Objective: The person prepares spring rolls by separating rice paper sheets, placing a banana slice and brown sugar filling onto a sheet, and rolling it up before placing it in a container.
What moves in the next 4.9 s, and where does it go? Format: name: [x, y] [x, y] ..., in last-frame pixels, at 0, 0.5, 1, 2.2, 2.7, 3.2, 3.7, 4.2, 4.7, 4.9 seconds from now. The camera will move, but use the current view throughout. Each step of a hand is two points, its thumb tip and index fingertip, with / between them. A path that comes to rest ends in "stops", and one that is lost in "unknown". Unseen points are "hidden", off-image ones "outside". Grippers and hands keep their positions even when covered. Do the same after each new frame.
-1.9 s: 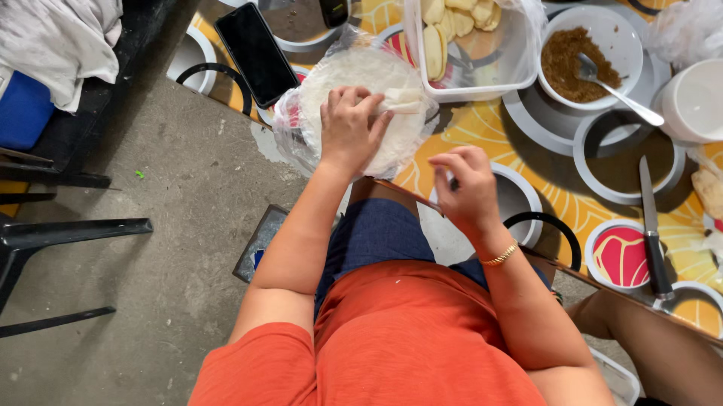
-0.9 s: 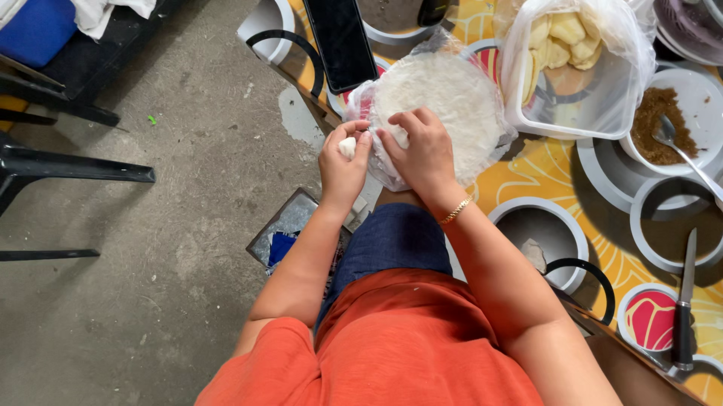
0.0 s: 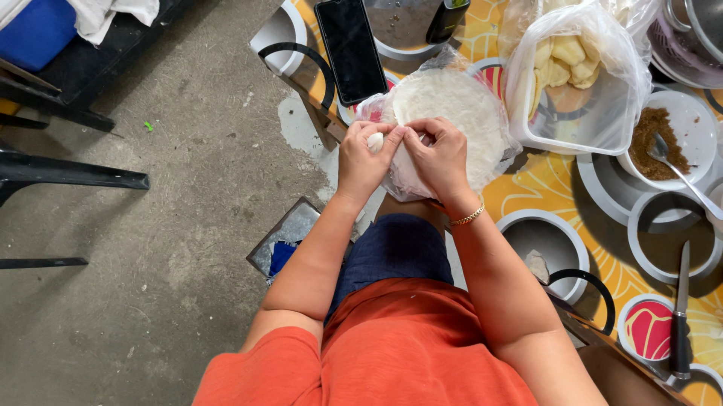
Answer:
small torn rice paper scrap: [375, 141] [402, 142] hidden [539, 237] hidden hidden hidden hidden hidden hidden
thin white rice paper sheet: [446, 122] [434, 145] [520, 160] [602, 239] [599, 233] [714, 313] [716, 334] stops
thin white rice paper sheet: hidden hidden hidden [462, 118] [462, 118] [462, 118] [462, 118] [459, 119] [460, 127] [461, 138]
left hand: [401, 132]/[390, 132] [405, 147]/[409, 122] [414, 141]/[407, 113] [561, 238]/[562, 231] [581, 249]/[610, 223] [469, 180]/[478, 166] [453, 185]/[457, 168] [416, 176]/[402, 159] [400, 149]/[390, 135] [414, 153]/[405, 136]
right hand: [406, 130]/[408, 127] [454, 117]/[451, 118] [583, 176]/[577, 174] [613, 284]/[641, 270] [604, 245]/[604, 242] outside/[718, 336] [477, 196]/[480, 185] [459, 176]/[460, 171] [464, 186]/[466, 183] [462, 200]/[472, 175]

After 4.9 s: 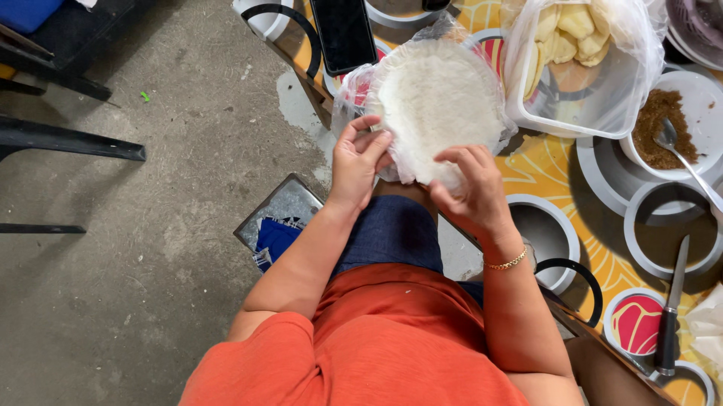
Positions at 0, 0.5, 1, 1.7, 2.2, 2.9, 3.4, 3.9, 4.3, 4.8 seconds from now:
thin white rice paper sheet: [435, 118] [463, 149] [587, 224] [573, 241] [579, 247] [567, 245] [577, 244] [567, 217] [562, 218] [559, 217]
thin white rice paper sheet: hidden [465, 150] [590, 225] [576, 242] [582, 248] [568, 245] [578, 244] [571, 221] stops
left hand: [388, 135]/[380, 117] [452, 172]/[435, 128] [516, 228]/[530, 184] [528, 210]/[523, 195] [545, 215]/[542, 210] [514, 221]/[523, 207] [546, 247]/[560, 238] [551, 253]/[549, 234] [555, 253]/[557, 229] [555, 260]/[559, 235]
right hand: [431, 182]/[440, 156] [501, 181]/[502, 171] [648, 238]/[652, 231] [622, 269]/[641, 260] [629, 279]/[649, 267] [629, 282]/[640, 268] [628, 264]/[650, 254] [572, 273]/[598, 260] [581, 266]/[589, 262] [573, 263]/[582, 259]

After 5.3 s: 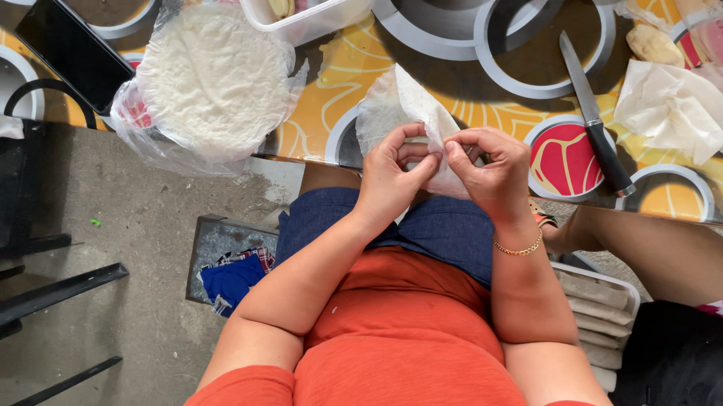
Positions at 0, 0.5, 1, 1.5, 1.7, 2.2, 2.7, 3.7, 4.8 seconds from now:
left hand: [435, 156]/[429, 130] [435, 157]/[430, 137] [433, 158]/[429, 135] [435, 158]/[435, 142] stops
right hand: [451, 145]/[450, 141] [446, 148]/[451, 145] [451, 145]/[454, 145] [452, 148]/[453, 144] [446, 150]/[451, 144] [447, 145]/[451, 143] [446, 144]/[451, 143] [450, 139]/[456, 138] [434, 137]/[431, 132]

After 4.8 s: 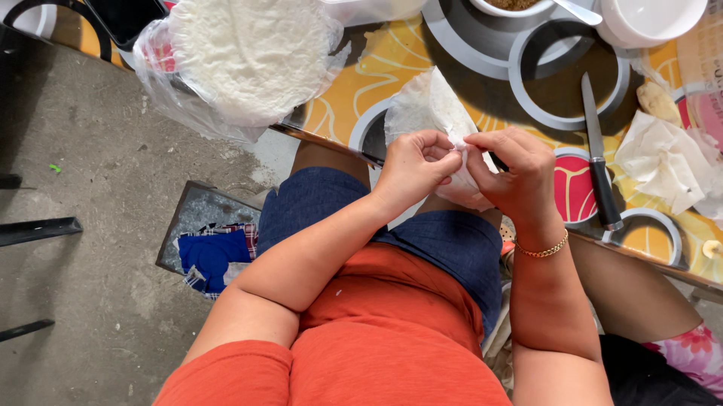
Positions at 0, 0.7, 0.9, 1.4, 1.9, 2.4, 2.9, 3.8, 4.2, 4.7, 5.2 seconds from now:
thin white rice paper sheet: [434, 120] [431, 118] [432, 119] [434, 121] [433, 128] [434, 126] [428, 129] [432, 165] [436, 171] stops
thin white rice paper sheet: [443, 120] [441, 118] [441, 119] [443, 121] [440, 127] [438, 126] [432, 129] [437, 165] [440, 171] [445, 177] [446, 174]
left hand: [458, 155]/[459, 151] [458, 155]/[456, 141] [455, 151]/[456, 141] [453, 152]/[458, 136] [452, 148]/[451, 142] [447, 160]/[449, 135] [448, 161]/[439, 130] [440, 168]/[441, 147] [433, 159]/[438, 142] [429, 157]/[441, 145] [430, 147]/[431, 145]
right hand: [471, 145]/[472, 139] [477, 141]/[479, 137] [481, 141]/[469, 139] [464, 129]/[474, 115] [469, 137]/[471, 128] [461, 145]/[467, 124] [449, 155]/[454, 145] [462, 155]/[456, 149] [474, 146]/[471, 147] [470, 150]/[469, 150] [484, 150]/[483, 148]

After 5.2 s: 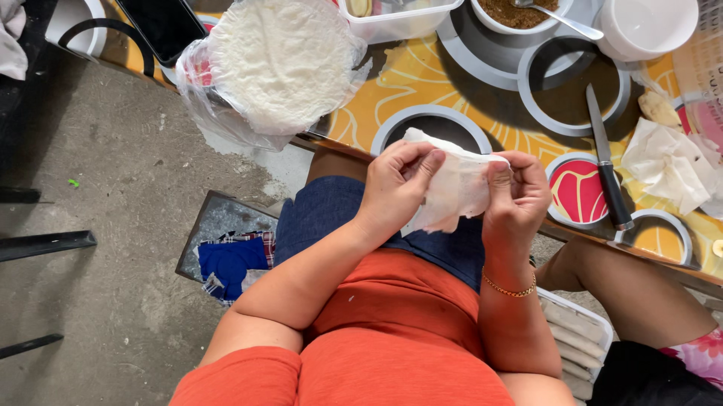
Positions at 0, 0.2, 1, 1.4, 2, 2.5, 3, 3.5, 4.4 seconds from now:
thin white rice paper sheet: [452, 183] [445, 176] [450, 171] [442, 171] [446, 171] [448, 171] [452, 173] [453, 190] [450, 173]
thin white rice paper sheet: [458, 183] [450, 176] [455, 171] [446, 170] [455, 173] [455, 173] [459, 173] [459, 189] [457, 173]
left hand: [442, 157]/[443, 155] [450, 167]/[451, 160] [449, 162]/[452, 149] [455, 166]/[450, 150] [445, 160]/[448, 143] [452, 160]/[448, 152] [450, 154]/[448, 148] [464, 171]/[455, 163] [454, 161]/[446, 159]
right hand: [494, 160]/[493, 159] [471, 168]/[474, 158] [487, 165]/[487, 160] [472, 172]/[471, 163] [452, 180]/[466, 167] [462, 166]/[468, 154] [469, 163]/[471, 152] [481, 163]/[480, 166] [478, 163]/[470, 169]

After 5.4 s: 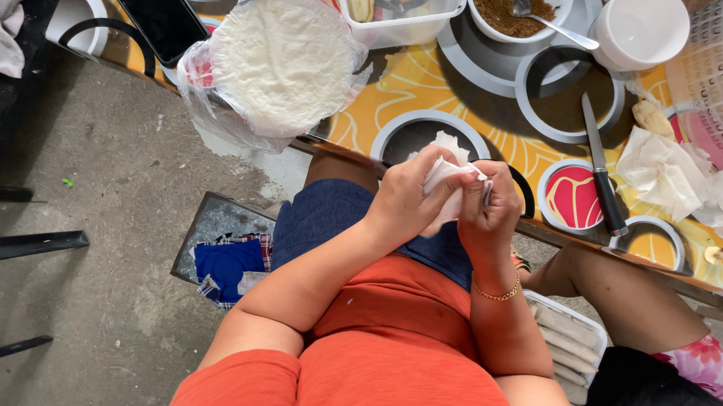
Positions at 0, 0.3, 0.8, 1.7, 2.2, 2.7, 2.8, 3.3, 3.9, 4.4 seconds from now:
thin white rice paper sheet: [447, 178] [450, 182] [450, 193] [455, 193] [460, 185] [457, 185] [455, 181] [431, 157] [405, 169] [519, 120]
thin white rice paper sheet: [454, 178] [477, 186] [461, 191] [467, 188] [476, 184] [511, 178] [519, 176] [552, 171] [675, 147] [689, 148]
left hand: [463, 174]/[454, 164] [431, 147]/[431, 140] [461, 182]/[450, 163] [447, 189]/[458, 164] [448, 166]/[445, 163] [431, 148]/[435, 141] [428, 142]/[429, 138] [378, 114]/[381, 126] [397, 123]/[429, 122] [484, 96]/[500, 72]
right hand: [471, 171]/[471, 175] [504, 164]/[500, 175] [469, 173]/[477, 167] [475, 180]/[476, 166] [495, 165]/[494, 171] [539, 153]/[538, 162] [549, 152]/[547, 162] [621, 152]/[610, 160] [597, 139]/[637, 105] [581, 110]/[591, 105]

